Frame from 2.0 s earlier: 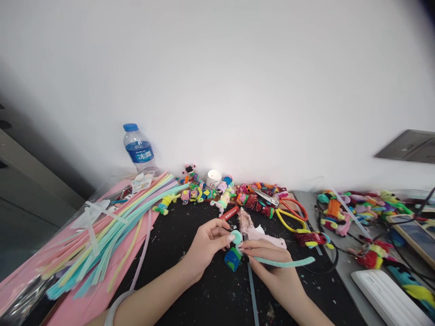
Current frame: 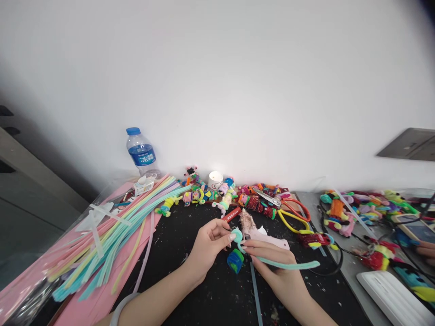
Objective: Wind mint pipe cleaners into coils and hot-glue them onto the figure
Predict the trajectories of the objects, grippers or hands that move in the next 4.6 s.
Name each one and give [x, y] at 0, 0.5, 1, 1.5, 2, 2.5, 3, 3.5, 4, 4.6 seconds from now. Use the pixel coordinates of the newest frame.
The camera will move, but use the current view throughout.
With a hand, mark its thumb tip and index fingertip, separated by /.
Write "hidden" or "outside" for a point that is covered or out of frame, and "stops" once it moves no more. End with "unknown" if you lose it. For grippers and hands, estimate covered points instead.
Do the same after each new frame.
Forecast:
mint pipe cleaner with coiled end: [269, 262] [276, 255] [276, 252] [274, 252] [269, 246] [276, 245] [273, 244] [275, 246] [275, 247] [276, 244]
left hand: [237, 234]/[230, 231] [241, 239]/[236, 233] [244, 251]/[241, 239] [242, 249]/[242, 241] [243, 251]/[241, 240] [244, 258]/[242, 239] [242, 249]/[243, 240] [244, 249]/[244, 241] [246, 250]/[244, 243] [243, 243]/[242, 240]
right hand: [252, 255]/[243, 253] [253, 249]/[250, 253] [254, 247]/[250, 254] [252, 249]/[249, 256] [254, 247]/[253, 258] [258, 244]/[257, 257] [257, 244]/[257, 258] [257, 247]/[255, 257] [257, 248]/[255, 261] [260, 241]/[257, 255]

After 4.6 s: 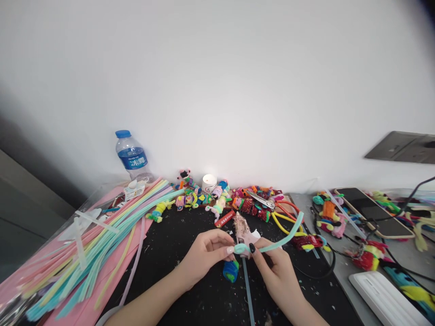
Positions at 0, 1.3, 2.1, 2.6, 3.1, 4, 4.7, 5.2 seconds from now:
mint pipe cleaner with coiled end: [269, 248] [263, 252] [267, 252] [263, 253] [264, 256] [257, 248] [226, 210] [225, 209]
pink hot glue gun: [245, 236] [245, 236] [245, 236] [245, 236] [245, 236] [245, 236] [248, 239] [263, 239]
left hand: [235, 249]/[235, 245] [235, 256]/[241, 255] [239, 256]/[236, 254] [239, 256]/[235, 252] [238, 254]/[235, 252] [244, 272]/[238, 267] [223, 230]/[222, 226] [223, 229]/[222, 226]
right hand: [253, 246]/[250, 260] [247, 255]/[247, 268] [247, 255]/[245, 266] [247, 256]/[245, 268] [244, 260]/[241, 271] [248, 252]/[252, 268] [260, 252]/[252, 232] [253, 247]/[250, 246]

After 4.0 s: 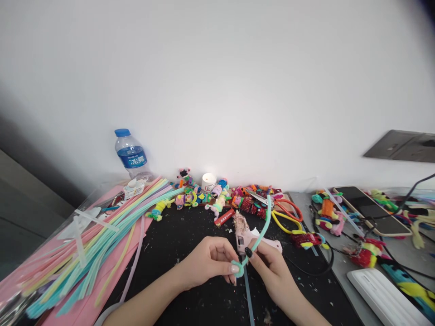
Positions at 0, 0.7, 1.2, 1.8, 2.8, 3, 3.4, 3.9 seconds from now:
mint pipe cleaner with coiled end: [256, 245] [225, 208] [224, 208] [224, 206] [221, 205] [220, 203] [213, 197] [215, 199]
pink hot glue gun: [245, 236] [247, 238] [262, 237] [261, 237] [261, 236] [261, 236] [259, 237] [262, 236]
left hand: [243, 270]/[237, 264] [223, 228]/[221, 225] [222, 227]/[222, 225] [222, 228]/[222, 225] [220, 225]/[219, 222] stops
right hand: [247, 250]/[251, 265] [259, 250]/[251, 230] [252, 245]/[249, 244] [252, 245]/[253, 249] [253, 246]/[258, 256] stops

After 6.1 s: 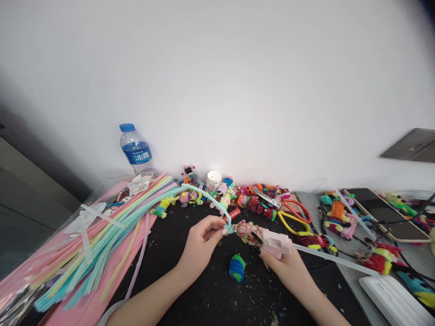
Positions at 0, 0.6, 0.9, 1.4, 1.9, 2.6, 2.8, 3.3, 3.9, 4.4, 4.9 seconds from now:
mint pipe cleaner with coiled end: [214, 201] [212, 199] [208, 199] [208, 201] [206, 201] [205, 201] [212, 200] [259, 242] [279, 248] [274, 251] [266, 256]
pink hot glue gun: [268, 239] [270, 239] [269, 239] [266, 240] [272, 239] [253, 240] stops
left hand: [226, 230]/[227, 228] [225, 227]/[224, 224] [224, 225]/[221, 222] [224, 224]/[221, 220] [222, 221]/[218, 217] [220, 220]/[216, 216] [227, 229]/[225, 226] [243, 265]/[253, 269] [237, 250]/[242, 252] [234, 239]/[233, 237] [233, 234]/[228, 227]
right hand: [260, 248]/[262, 256] [260, 248]/[264, 258] [259, 247]/[260, 254] [258, 249]/[252, 244] [262, 246]/[259, 244] [274, 250]/[261, 231] [273, 246]/[261, 228] [259, 260]/[256, 262] [269, 247]/[268, 256] [265, 248]/[258, 246] [258, 255]/[249, 249]

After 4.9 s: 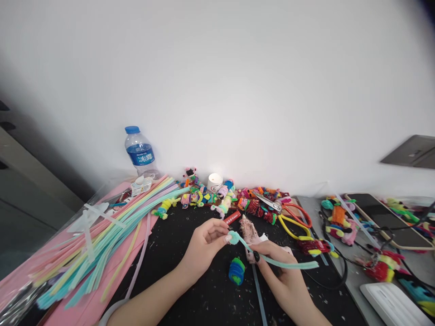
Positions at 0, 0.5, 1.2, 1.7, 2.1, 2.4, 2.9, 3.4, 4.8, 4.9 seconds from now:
left hand: [233, 236]/[228, 229] [235, 236]/[228, 229] [239, 240]/[232, 233] [241, 249]/[236, 237] [243, 254]/[239, 242] [242, 254]/[240, 245] [241, 254]/[241, 252] [239, 250]/[238, 244] [240, 246]/[234, 242] [240, 247]/[234, 242]
right hand: [258, 257]/[250, 252] [255, 260]/[246, 257] [254, 261]/[244, 258] [251, 260]/[247, 264] [252, 258]/[249, 265] [253, 256]/[249, 258] [252, 257]/[249, 260] [256, 253]/[252, 259] [253, 258]/[249, 267] [252, 258]/[248, 266]

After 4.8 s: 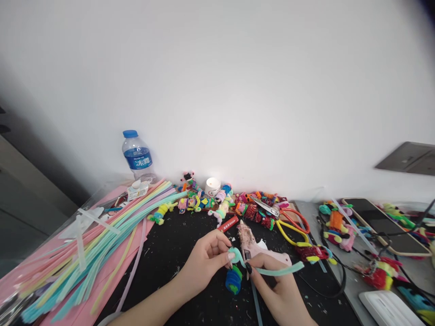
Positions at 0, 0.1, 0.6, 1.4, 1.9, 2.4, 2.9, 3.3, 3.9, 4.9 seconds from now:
mint pipe cleaner with coiled end: [262, 271] [262, 272] [259, 273] [259, 274] [269, 265] [265, 263] [269, 261] [273, 256] [276, 257] [269, 269]
blue and green pipe cleaner figure: [234, 280] [234, 280] [234, 280] [234, 280] [234, 280] [234, 280] [234, 280] [234, 280] [228, 260] [234, 267]
left hand: [237, 253]/[231, 249] [237, 254]/[231, 249] [238, 254]/[229, 252] [238, 258]/[228, 260] [239, 267]/[236, 248] [234, 256]/[228, 257] [234, 254]/[236, 259] [234, 254]/[234, 255] [234, 267]/[242, 260] [243, 286]/[236, 263]
right hand: [250, 266]/[246, 275] [249, 266]/[245, 274] [247, 267]/[241, 270] [247, 270]/[239, 272] [252, 260]/[248, 267] [251, 258]/[250, 271] [253, 257]/[251, 269] [259, 251]/[258, 262] [263, 253]/[255, 248] [252, 262]/[248, 261]

